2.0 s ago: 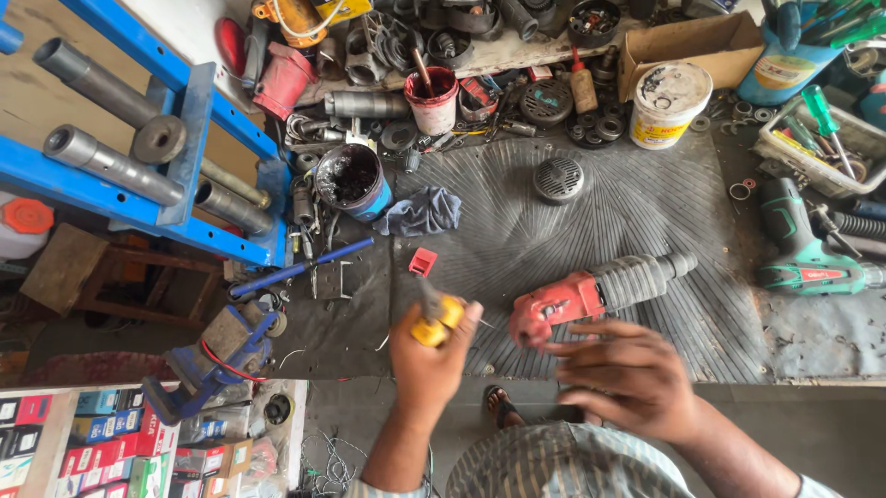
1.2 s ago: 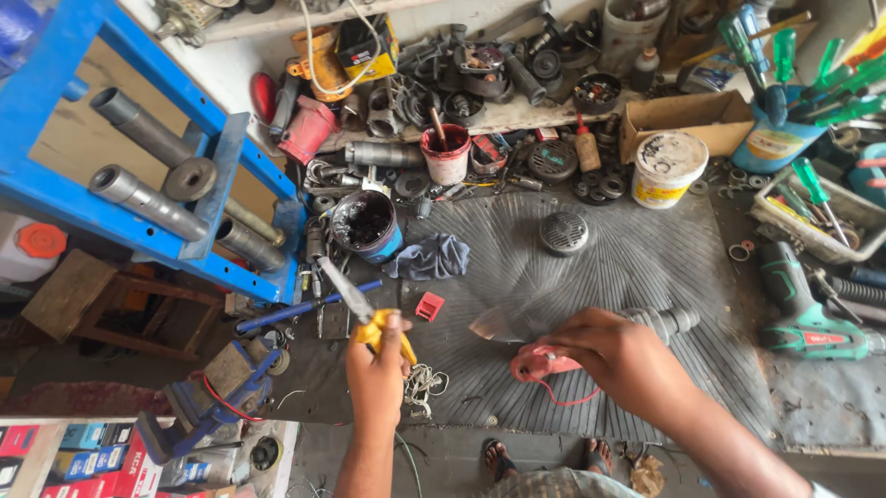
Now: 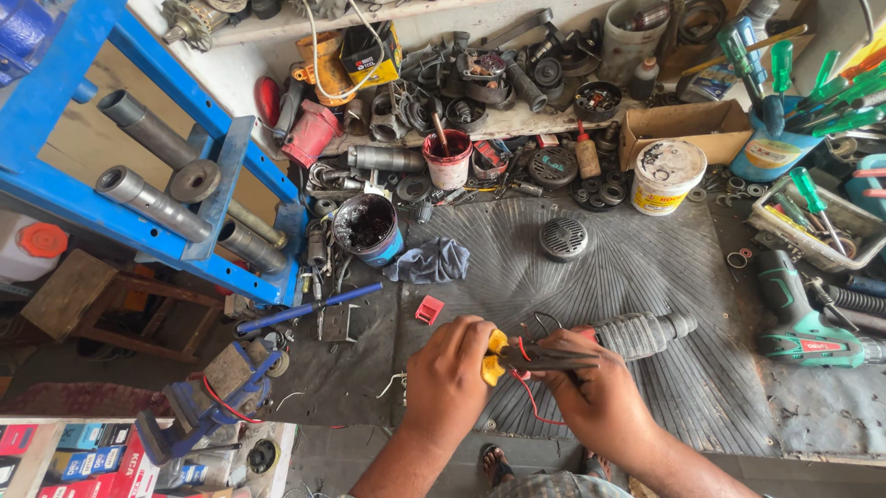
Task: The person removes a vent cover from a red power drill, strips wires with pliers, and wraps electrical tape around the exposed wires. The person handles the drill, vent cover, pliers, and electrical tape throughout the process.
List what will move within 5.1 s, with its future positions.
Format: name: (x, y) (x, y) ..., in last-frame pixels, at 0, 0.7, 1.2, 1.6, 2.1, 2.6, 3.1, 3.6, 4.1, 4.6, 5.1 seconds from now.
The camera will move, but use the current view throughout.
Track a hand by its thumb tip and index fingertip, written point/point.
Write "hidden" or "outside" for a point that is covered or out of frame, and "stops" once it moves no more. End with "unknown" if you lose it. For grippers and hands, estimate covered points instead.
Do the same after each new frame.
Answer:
yellow-handled needle-nose pliers: (509, 357) (511, 351) (503, 355) (486, 355) (468, 373) (483, 367) (478, 376) (483, 371) (475, 373) (473, 325) (461, 334)
left hand: (491, 348)/(490, 330) (512, 330)/(518, 310) (518, 339)/(499, 320) (489, 372)/(479, 339) (448, 379)/(435, 344) (489, 388)/(493, 363) (479, 388)/(483, 361) (482, 380)/(471, 335) (493, 374)/(487, 355) (470, 331)/(450, 303) (542, 353)/(532, 344)
right hand: (539, 371)/(530, 360) (545, 391)/(538, 381) (539, 387)/(533, 388) (546, 368)/(520, 349) (483, 386)/(484, 350) (470, 394)/(502, 364) (484, 384)/(533, 381) (487, 399)/(494, 352) (480, 381)/(518, 382) (517, 336)/(496, 325) (611, 361)/(584, 337)

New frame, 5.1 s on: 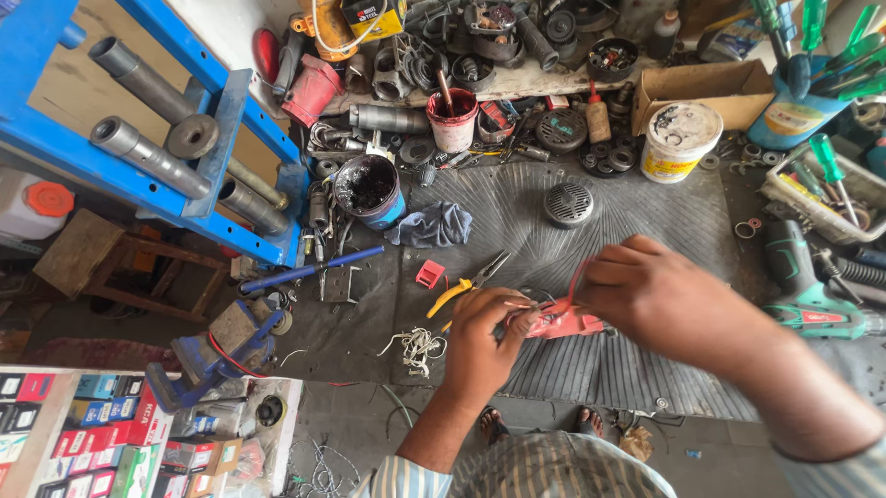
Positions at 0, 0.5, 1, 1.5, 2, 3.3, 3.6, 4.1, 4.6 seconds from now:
long red and black cable: (242, 369) (242, 369) (242, 369) (242, 369) (276, 379) (454, 447) (396, 423) (390, 413) (428, 411)
left hand: (537, 313)/(528, 304) (542, 292)/(522, 289) (530, 233)/(507, 194) (457, 328)/(449, 313) (253, 381)/(221, 395) (387, 460)/(372, 482) (510, 494)/(533, 454) (527, 431)/(548, 423) (607, 432)/(613, 427)
right hand: (606, 322)/(580, 297) (707, 254)/(704, 240) (793, 235)/(792, 226) (731, 270)/(739, 249) (604, 404)/(621, 385) (604, 486)/(601, 485) (497, 480)/(486, 481) (579, 365)/(598, 342) (644, 415)/(649, 377)

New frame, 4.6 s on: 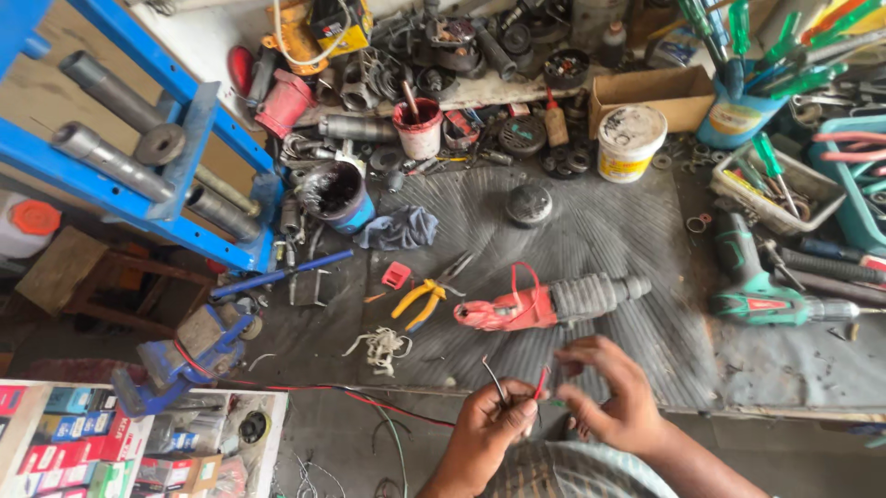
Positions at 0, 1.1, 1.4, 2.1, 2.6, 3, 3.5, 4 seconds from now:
long red and black cable: (388, 407) (429, 377) (456, 372) (492, 365) (489, 356) (488, 354) (480, 353) (467, 368)
left hand: (531, 404)/(539, 400) (561, 355)/(557, 354) (599, 335)/(591, 338) (633, 340)/(632, 333) (635, 340)/(637, 335) (626, 341)/(630, 339) stops
right hand: (565, 386)/(569, 349) (570, 324)/(565, 310) (613, 336)/(609, 330) (650, 353)/(639, 345) (654, 363)/(648, 343) (647, 349)/(665, 333) (644, 331)/(653, 322) (633, 338)/(630, 348)

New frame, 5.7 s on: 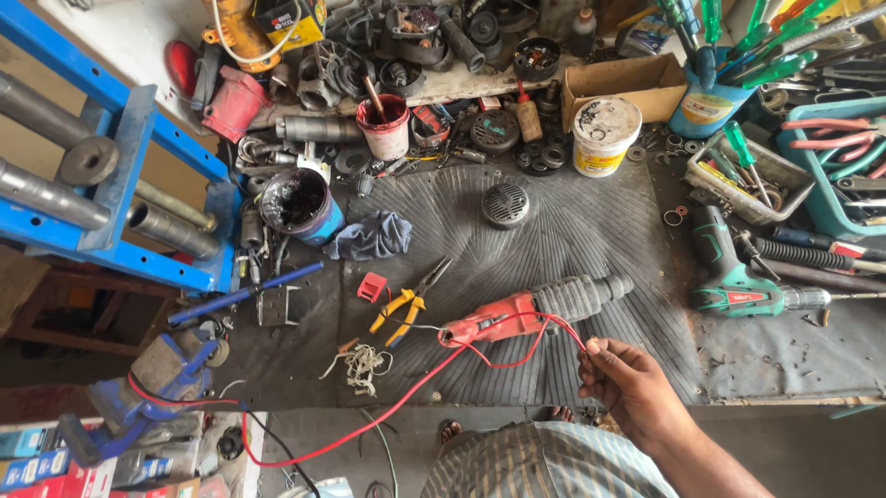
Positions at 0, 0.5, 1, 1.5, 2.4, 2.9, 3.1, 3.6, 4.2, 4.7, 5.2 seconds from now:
long red and black cable: (346, 439) (280, 425) (318, 406) (362, 410) (377, 436) (378, 439) (379, 427) (382, 435) (384, 430) (375, 427) (376, 425)
right hand: (597, 345)/(587, 359) (583, 360)/(569, 369) (584, 411)/(586, 412) (615, 419)/(617, 423) (648, 388)/(629, 386) (642, 408)/(624, 378) (631, 416)/(607, 395) (629, 408)/(629, 393) (624, 399)/(634, 378) (624, 412)/(614, 383) (610, 394)/(599, 391)

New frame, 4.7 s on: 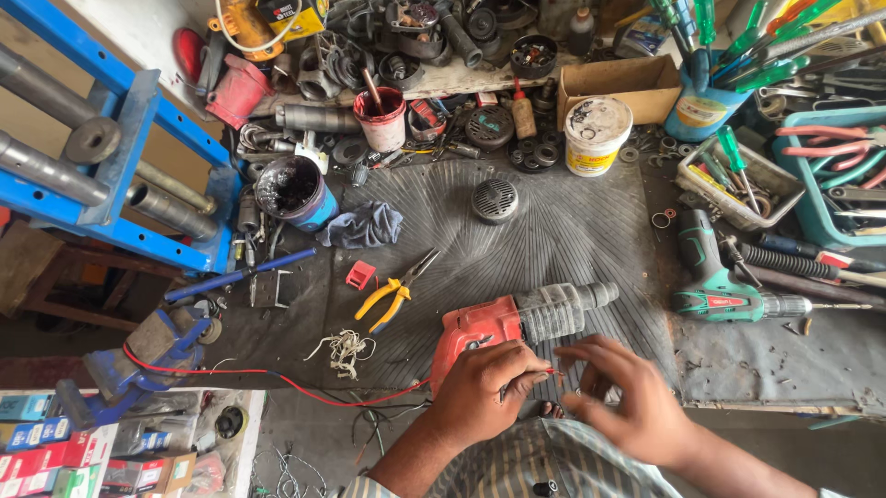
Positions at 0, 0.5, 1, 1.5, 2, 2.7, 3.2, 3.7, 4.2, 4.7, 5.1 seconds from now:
long red and black cable: (325, 400) (330, 398) (328, 397) (325, 397) (324, 399) (309, 396) (313, 395) (513, 409) (562, 380) (560, 321) (395, 377)
left hand: (540, 377)/(542, 369) (545, 382)/(547, 371) (544, 378)/(545, 365) (542, 376)/(544, 365) (541, 379)/(541, 367) (532, 375)/(530, 346) (514, 360)/(521, 353) (518, 387)/(532, 373) (558, 382)/(555, 389) (545, 326)/(557, 330) (542, 317)/(555, 322)
right hand: (566, 399)/(560, 372) (558, 383)/(551, 380) (567, 381)/(567, 366) (560, 398)/(561, 368) (559, 382)/(559, 381) (569, 368)/(563, 378) (524, 385)/(525, 349) (532, 414)/(533, 392) (605, 381)/(612, 335) (777, 183)/(790, 181) (766, 189)/(796, 182)

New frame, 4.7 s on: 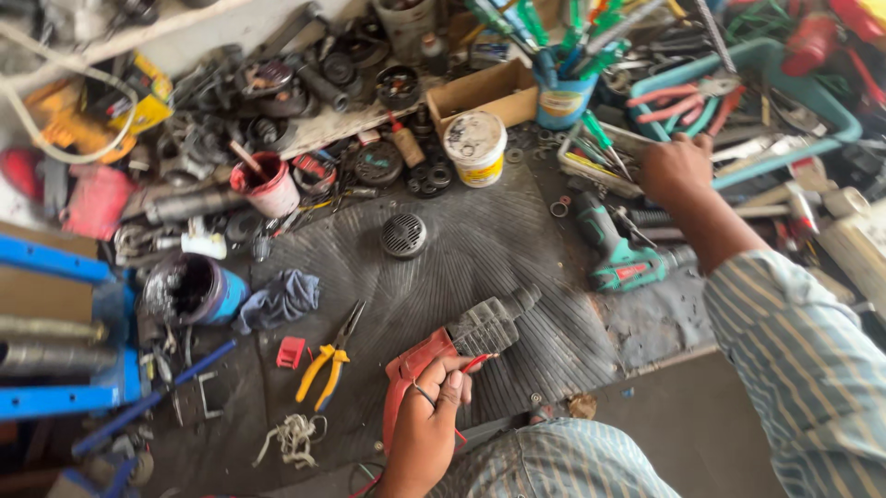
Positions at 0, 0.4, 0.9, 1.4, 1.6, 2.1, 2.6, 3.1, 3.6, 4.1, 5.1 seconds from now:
long red and black cable: (473, 364) (317, 493) outside outside outside outside outside outside outside outside outside
black electrical tape roll: hidden (646, 181) (417, 405) (361, 493) (316, 473) (298, 480) (319, 476) (333, 480) (289, 438) (333, 481) (347, 460)
left hand: (461, 375)/(474, 374) (453, 369)/(468, 370) (430, 433)/(426, 421) outside/(363, 484) outside/(328, 465) outside/(315, 483) outside/(320, 490) (309, 476)/(334, 448) (279, 438)/(304, 423) (312, 472)/(336, 454) outside/(346, 477)
right hand: (627, 169)/(637, 163) (613, 185)/(632, 175) (453, 427)/(453, 390) (387, 445)/(372, 447) (404, 425)/(390, 426) outside/(350, 476) (352, 495)/(361, 467) (373, 489)/(372, 470) (394, 471)/(398, 457) (372, 483)/(367, 463) (391, 481)/(387, 468)

